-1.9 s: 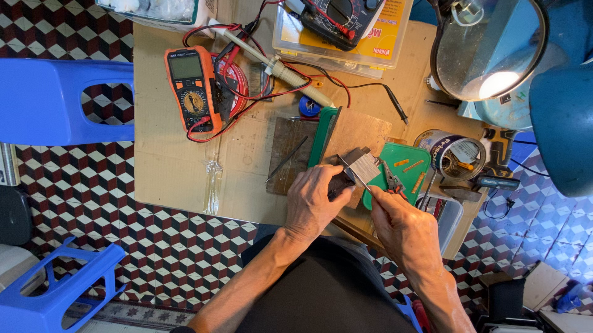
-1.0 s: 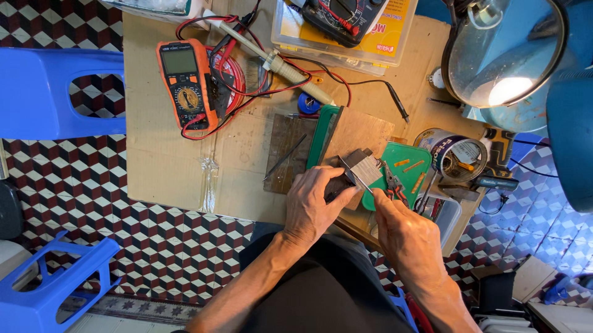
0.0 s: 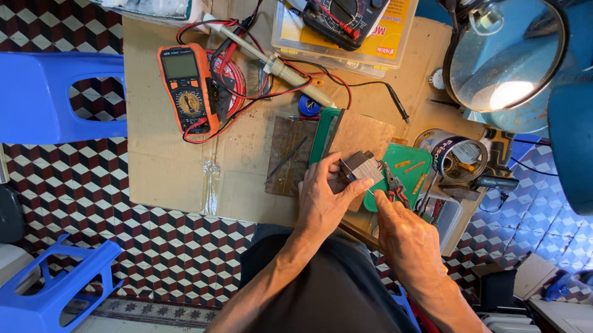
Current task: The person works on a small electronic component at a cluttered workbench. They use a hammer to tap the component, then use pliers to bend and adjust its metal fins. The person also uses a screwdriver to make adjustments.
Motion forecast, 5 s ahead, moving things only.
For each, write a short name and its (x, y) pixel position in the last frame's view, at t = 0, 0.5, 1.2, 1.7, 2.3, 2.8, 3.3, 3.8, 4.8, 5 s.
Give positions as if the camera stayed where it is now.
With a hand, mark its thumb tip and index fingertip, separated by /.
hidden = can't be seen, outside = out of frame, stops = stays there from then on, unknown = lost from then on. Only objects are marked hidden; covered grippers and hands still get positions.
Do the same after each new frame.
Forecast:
knife with orange handle: (370, 190) (370, 191) (372, 192) (373, 192) (374, 192) (373, 187) (377, 185) (377, 185) (374, 179) (378, 180)
left hand: (370, 186)/(340, 156) (371, 187)/(339, 152) (347, 158)/(348, 157) (351, 164)/(350, 160) (335, 157)/(342, 145) (322, 185)/(318, 169) (361, 192)/(350, 175) (368, 180)/(335, 162) (366, 201)/(333, 155) (347, 196)/(320, 163)
right hand: (383, 216)/(378, 195) (383, 218)/(378, 197) (381, 215)/(381, 202) (380, 211)/(381, 204) (382, 210)/(383, 200) (383, 207)/(385, 203) (388, 203)/(390, 197) (391, 203)/(394, 203) (382, 197)/(382, 191) (381, 194)/(382, 189)

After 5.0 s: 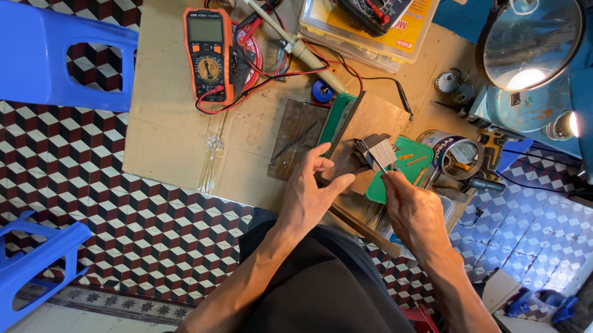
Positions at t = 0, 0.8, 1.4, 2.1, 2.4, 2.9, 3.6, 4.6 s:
hammer with wooden handle: (348, 219) (349, 218) (263, 187) (322, 136) (322, 134) (319, 123) (319, 122) (320, 130)
knife with orange handle: (382, 168) (391, 163) (382, 169) (375, 179) (373, 177) (375, 177) (371, 180) (368, 177)
left hand: (352, 181)/(327, 147) (349, 200)/(352, 211) (274, 190)/(274, 193) (324, 143)/(315, 131) (321, 142)/(312, 127) (318, 134)/(306, 119) (319, 133)/(312, 124) (321, 133)/(312, 135)
right hand: (384, 182)/(384, 178) (396, 180)/(397, 179) (388, 185)/(390, 185) (378, 197)/(382, 196) (376, 196)/(379, 193) (379, 196)/(381, 194) (379, 195)/(375, 199) (375, 195)/(376, 197)

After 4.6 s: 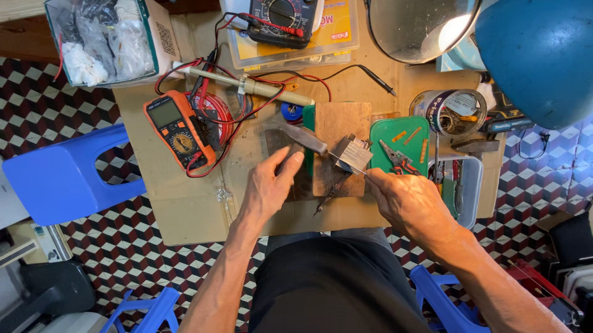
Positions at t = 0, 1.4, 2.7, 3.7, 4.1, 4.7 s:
small metal transformer: (353, 154) (353, 154) (373, 153) (372, 155) (371, 156) (364, 154)
hammer with wooden handle: (296, 151) (263, 183) stops
knife with orange handle: (359, 170) (361, 173) (374, 169) (379, 171) (378, 171) (365, 171)
left hand: (297, 154)/(295, 155) (309, 154)/(302, 138) (354, 146)/(358, 136) (356, 142)/(356, 142) (357, 143)/(357, 144) (345, 148)/(345, 140)
right hand: (372, 185)/(375, 185) (376, 188)/(380, 188) (382, 187)/(382, 180) (385, 187)/(383, 178) (382, 187)/(382, 181) (370, 184)/(373, 186)

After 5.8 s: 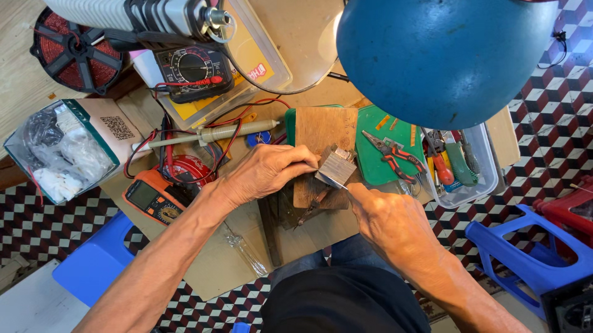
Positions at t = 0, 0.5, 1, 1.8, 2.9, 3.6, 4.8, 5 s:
small metal transformer: (335, 167) (333, 168) (340, 167) (342, 169) (349, 172) (344, 168) (328, 171) (331, 168)
knife with orange handle: (342, 186) (340, 185) (345, 185) (354, 191) hidden hidden (443, 222) (436, 216)
left hand: (310, 171)/(312, 164) (308, 168)/(310, 162) (293, 167)/(293, 148) (332, 187)/(314, 160) (351, 188)/(324, 164) (350, 189)/(325, 165) (305, 178)/(301, 159) (313, 172)/(311, 160)
right hand: (354, 205)/(357, 197) (353, 202)/(353, 191) (355, 201)/(358, 195) (345, 197)/(365, 153) (360, 199)/(377, 153) (358, 188)/(373, 151) (356, 188)/(364, 186) (350, 184)/(366, 186)

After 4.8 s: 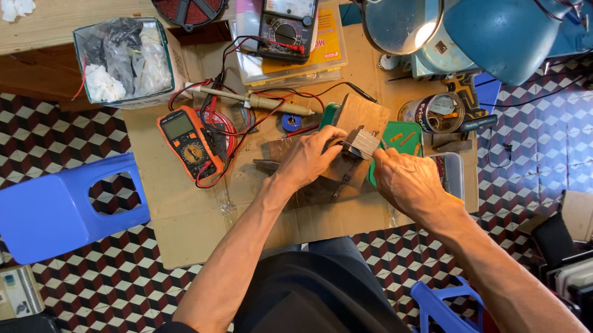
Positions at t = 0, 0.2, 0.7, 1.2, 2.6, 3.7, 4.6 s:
knife with orange handle: (445, 195) (441, 188) (442, 189) (440, 187) (433, 186) stops
left hand: (339, 148)/(340, 133) (346, 145)/(347, 136) (347, 143)/(347, 138) (344, 143)/(344, 137) (343, 144)/(343, 137) (341, 147)/(345, 140) (352, 154)/(342, 141)
right hand: (380, 164)/(385, 164) (376, 159)/(387, 164) (367, 157)/(389, 171) (364, 158)/(387, 171) (364, 157)/(381, 171) (365, 162)/(381, 173) (368, 162)/(382, 172)

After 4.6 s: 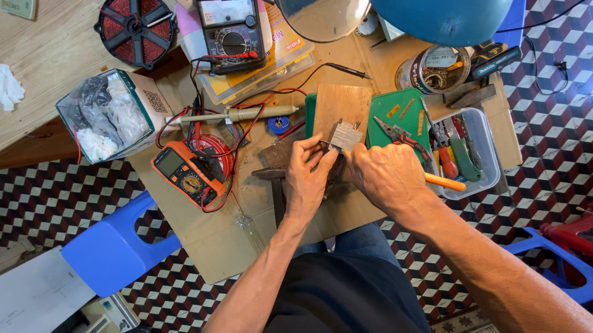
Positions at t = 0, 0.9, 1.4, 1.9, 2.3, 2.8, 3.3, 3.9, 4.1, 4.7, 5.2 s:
hammer with wooden handle: (277, 191) (277, 191) (277, 191) (277, 191) (277, 191) (277, 191) (285, 189) (290, 167) (295, 158) (288, 153) (288, 156)
knife with orange handle: (429, 178) (429, 175) (430, 174) (430, 177) (434, 176) (439, 183) stops
left hand: (332, 153)/(321, 139) (325, 140)/(325, 138) (324, 139)/(326, 138) (327, 142)/(327, 140) (324, 144)/(326, 137) (304, 159)/(311, 148) (292, 207)/(279, 199) (295, 197)/(280, 172) (298, 190)/(283, 163) (293, 187)/(280, 161) (290, 190)/(281, 170)
right hand: (351, 158)/(369, 166) (346, 153)/(369, 168) (347, 153)/(370, 166) (347, 156)/(370, 169) (350, 155)/(373, 168) (352, 161)/(379, 170) stops

